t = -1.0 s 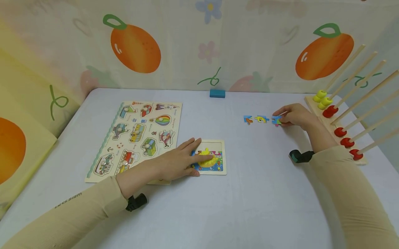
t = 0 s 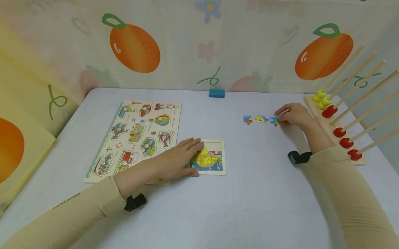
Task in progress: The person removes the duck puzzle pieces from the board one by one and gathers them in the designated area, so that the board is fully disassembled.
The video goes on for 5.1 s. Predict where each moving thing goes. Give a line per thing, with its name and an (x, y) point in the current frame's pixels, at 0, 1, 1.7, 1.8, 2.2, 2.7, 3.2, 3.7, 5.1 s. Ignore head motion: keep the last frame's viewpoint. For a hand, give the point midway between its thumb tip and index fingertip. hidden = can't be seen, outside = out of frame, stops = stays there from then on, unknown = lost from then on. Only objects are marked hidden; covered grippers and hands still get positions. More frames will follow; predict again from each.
thin wooden toothpick: (284, 113) (240, 126) (201, 150) (202, 149) hidden hidden hidden hidden hidden
right hand: (272, 116) (227, 130) (199, 151) (198, 153) stops

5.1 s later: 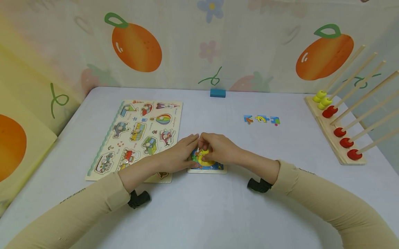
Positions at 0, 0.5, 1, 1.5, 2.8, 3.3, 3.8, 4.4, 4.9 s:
blue, orange and yellow puzzle piece: (198, 153) (198, 154) (200, 152) (209, 147) (244, 127) (252, 126) (250, 129) stops
thin wooden toothpick: hidden hidden (202, 145) (220, 140) (252, 122) (261, 120) stops
right hand: (198, 153) (198, 153) (198, 149) (208, 145) (243, 127) (252, 125) (249, 128) stops

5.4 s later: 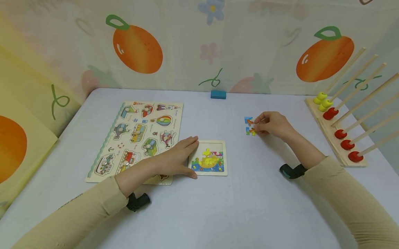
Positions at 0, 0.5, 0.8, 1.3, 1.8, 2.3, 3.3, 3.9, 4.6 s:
thin wooden toothpick: (260, 122) (254, 126) (242, 131) (228, 140) (220, 146) (219, 150) stops
right hand: (250, 126) (238, 129) (228, 135) (214, 146) (207, 152) stops

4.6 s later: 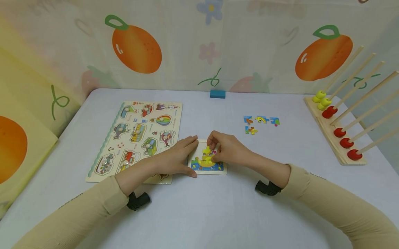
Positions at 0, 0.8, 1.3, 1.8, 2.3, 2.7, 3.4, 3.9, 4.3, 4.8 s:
yellow puzzle piece: (208, 152) (208, 153) (209, 151) (219, 141) (231, 136) (241, 133) (255, 127) (263, 128) (264, 130) (263, 131)
thin wooden toothpick: (216, 147) (218, 144) (220, 140) (232, 131) (244, 126) (254, 124) (268, 120) hidden hidden hidden
right hand: (206, 153) (205, 150) (207, 145) (218, 135) (230, 130) (239, 128) (253, 123) (260, 123) (260, 125) (260, 127)

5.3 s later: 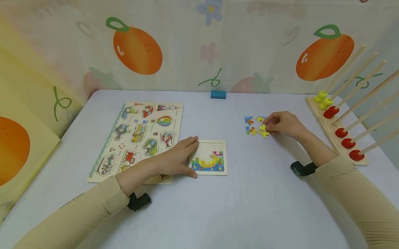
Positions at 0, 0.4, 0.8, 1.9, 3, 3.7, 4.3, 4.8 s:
thin wooden toothpick: hidden hidden (269, 119) (237, 135) (224, 147) hidden hidden hidden
right hand: (260, 127) (260, 123) (254, 121) (225, 139) (213, 155) stops

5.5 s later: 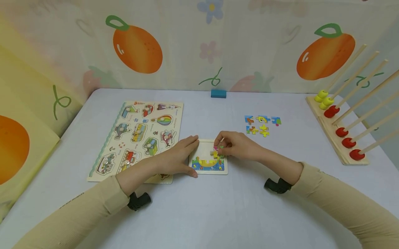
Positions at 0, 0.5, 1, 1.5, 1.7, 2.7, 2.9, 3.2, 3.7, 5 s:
pink and yellow puzzle piece: (217, 151) (223, 144) (243, 131) (270, 123) (273, 124) (278, 130) stops
thin wooden toothpick: (220, 142) (227, 134) (246, 126) (273, 118) (277, 118) (282, 125) (283, 125) (284, 126) (284, 126) (244, 132)
right hand: (213, 149) (219, 142) (239, 130) (263, 122) (268, 122) (272, 129) (272, 129) (273, 129) (273, 129) (231, 137)

